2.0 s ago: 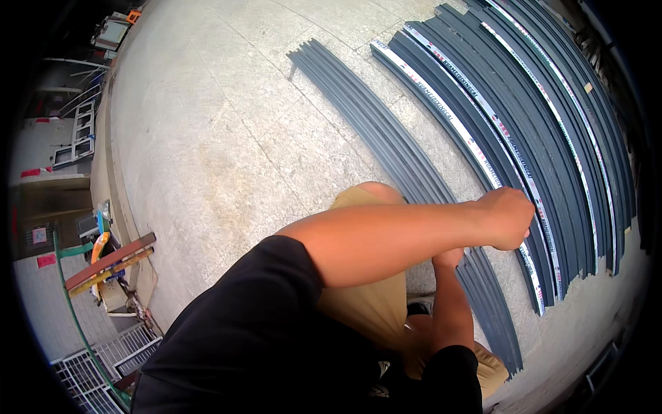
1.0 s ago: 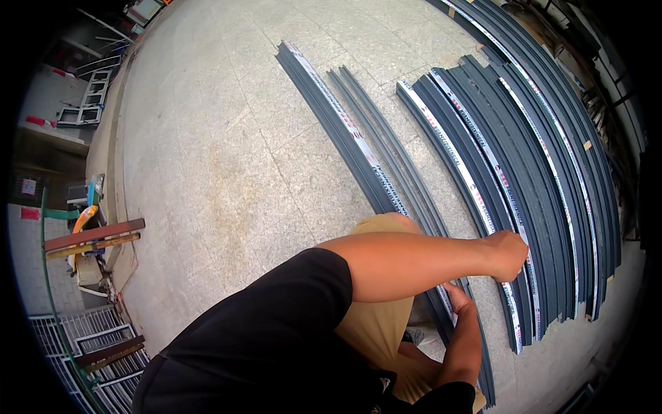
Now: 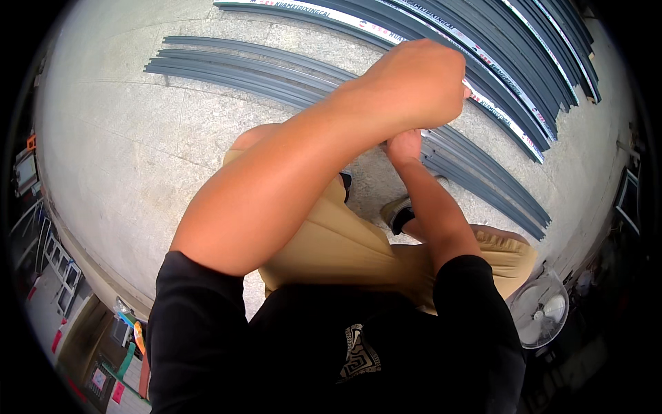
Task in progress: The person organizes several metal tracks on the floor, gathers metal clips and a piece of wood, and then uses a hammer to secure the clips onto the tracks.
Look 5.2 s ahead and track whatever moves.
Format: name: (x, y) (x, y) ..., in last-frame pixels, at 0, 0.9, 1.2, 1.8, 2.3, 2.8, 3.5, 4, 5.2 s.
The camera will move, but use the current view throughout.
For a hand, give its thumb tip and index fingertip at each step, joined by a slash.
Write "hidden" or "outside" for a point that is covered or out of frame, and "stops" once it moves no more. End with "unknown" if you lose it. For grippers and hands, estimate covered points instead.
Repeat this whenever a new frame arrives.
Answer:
small metal clip: hidden (426, 81) hidden hidden hidden hidden (448, 82) (470, 104) (482, 121)
wide bundle of gray metal tracks: (305, 100) (407, 141) stops
narrow gray metal track: (326, 71) (387, 107) (340, 76) (340, 84) (347, 81) (344, 85) (412, 110) stops
left hand: (457, 90)/(443, 80) (441, 83)/(432, 69) (454, 93)/(442, 81) (446, 95)/(438, 91) (446, 96)/(442, 91) (447, 100)/(437, 95) (456, 98)/(463, 70) (457, 106)/(474, 84) (458, 103)/(460, 97)
right hand: (388, 138)/(389, 121) (393, 117)/(393, 118) (393, 113)/(393, 110) (419, 110)/(417, 103) (423, 109)/(420, 105) (395, 106)/(401, 94) (441, 76)/(437, 71) (469, 127)/(480, 98) (477, 131)/(490, 118)

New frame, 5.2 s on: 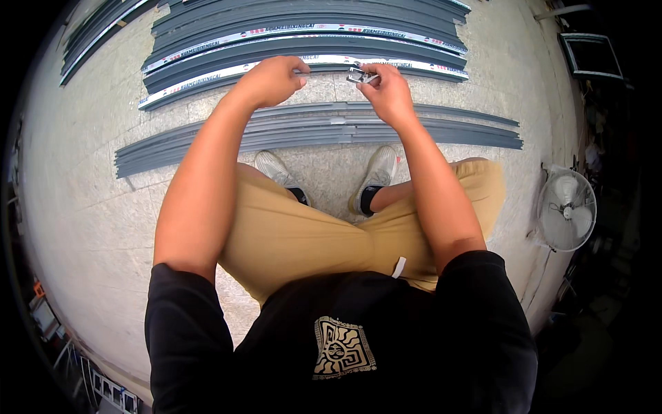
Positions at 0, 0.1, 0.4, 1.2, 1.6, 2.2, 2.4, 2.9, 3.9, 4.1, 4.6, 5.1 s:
small metal clip: (359, 75) (361, 80) (353, 106) (339, 110) stops
left hand: (316, 73)/(321, 69) (303, 81)/(305, 72) (295, 96)/(296, 83) (301, 98)/(302, 82) (301, 96)/(300, 81) (303, 95)/(299, 82) (301, 94)/(298, 81) (302, 95)/(298, 81) (303, 96)/(298, 83) (306, 94)/(301, 82) (304, 98)/(301, 85) (303, 99)/(301, 85)
right hand: (360, 84)/(364, 68) (363, 90)/(366, 75) (354, 111)/(354, 101) (344, 113)/(342, 103) stops

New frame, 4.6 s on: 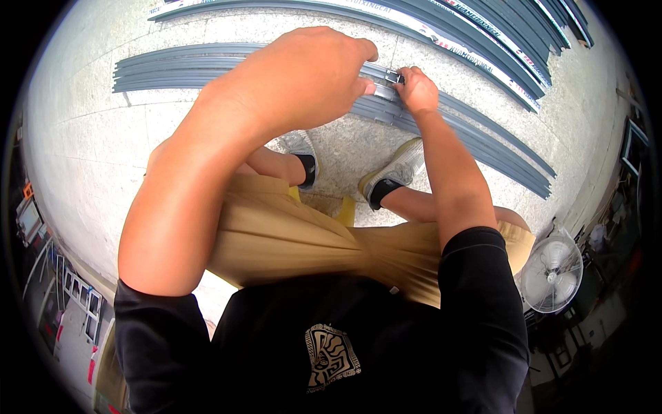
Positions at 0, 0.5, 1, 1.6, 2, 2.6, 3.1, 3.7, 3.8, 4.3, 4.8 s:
left hand: (362, 77)/(364, 52) (362, 79)/(365, 53) (344, 79)/(347, 58) (347, 58)/(327, 53) (346, 60)/(326, 55) (345, 63)/(328, 56) (342, 62)/(324, 58) (345, 60)/(325, 55) stops

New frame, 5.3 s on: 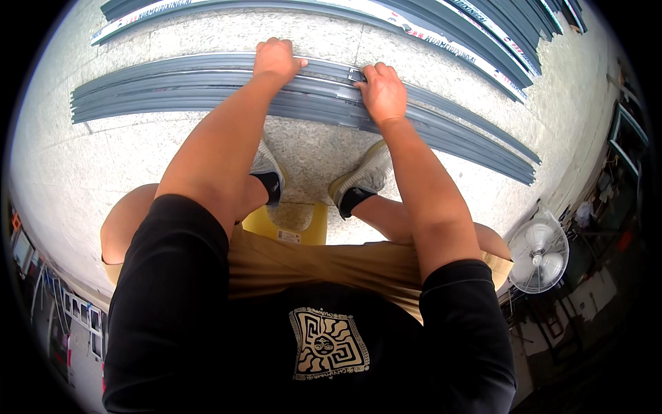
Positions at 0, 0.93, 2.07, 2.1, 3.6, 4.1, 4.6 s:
narrow gray metal track: (325, 69) (325, 69) (326, 70) (327, 70) (374, 85) (351, 74) (340, 74)
left hand: (306, 56)/(284, 52) (305, 58)/(284, 54) (304, 58)/(285, 54) (304, 60)/(285, 53) (335, 83)/(342, 72) (325, 64)/(323, 57) (330, 63)/(325, 61)
right hand: (358, 82)/(366, 73) (362, 72)/(367, 73) (360, 83)/(367, 71) (361, 83)/(367, 71) (476, 211)/(487, 190) (385, 93)/(385, 86) (368, 81)/(366, 75)

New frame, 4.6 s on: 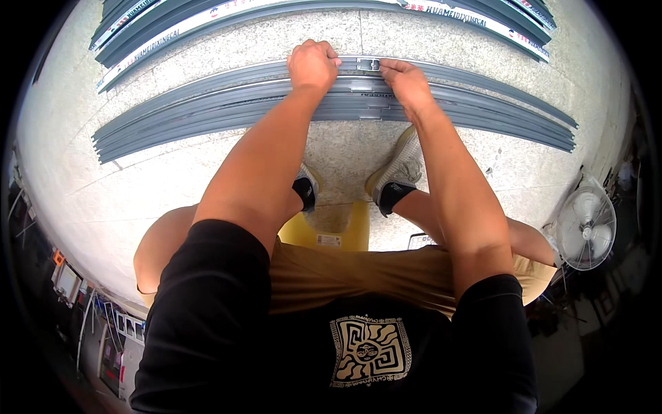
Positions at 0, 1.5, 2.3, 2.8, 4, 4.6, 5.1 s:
narrow gray metal track: (349, 65) (348, 64) (358, 61) (373, 70) stops
left hand: (338, 57)/(333, 55) (337, 57)/(331, 56) (329, 50)/(324, 42) outside (331, 139)/(339, 96) (354, 155)/(367, 113) (336, 238)/(360, 190)
right hand: (381, 67)/(379, 60) (382, 65)/(376, 58) (525, 102)/(522, 98) (441, 250)/(439, 247) (566, 154)/(560, 168) (560, 165)/(558, 164) (455, 213)/(475, 210)

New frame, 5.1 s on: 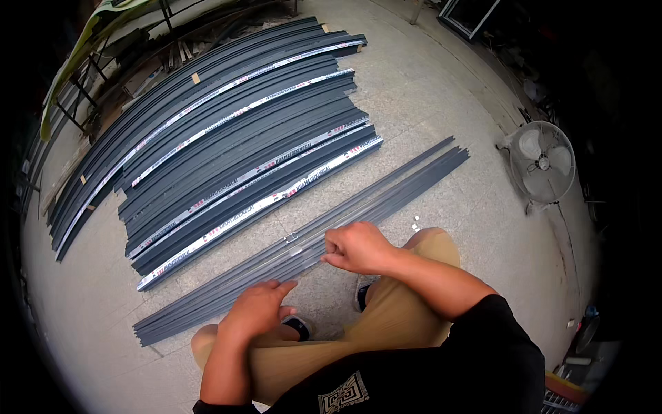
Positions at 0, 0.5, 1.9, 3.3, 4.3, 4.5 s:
left hand: (295, 309)/(294, 282) (284, 285)/(282, 272) (398, 122)/(396, 131) (540, 168)/(538, 171) (578, 206)/(578, 206) (580, 202)/(578, 206)
right hand: (329, 256)/(341, 248) (316, 238)/(325, 233) (492, 366)/(483, 374) (544, 334)/(538, 338) (582, 314)/(578, 319) (596, 296)/(593, 299)

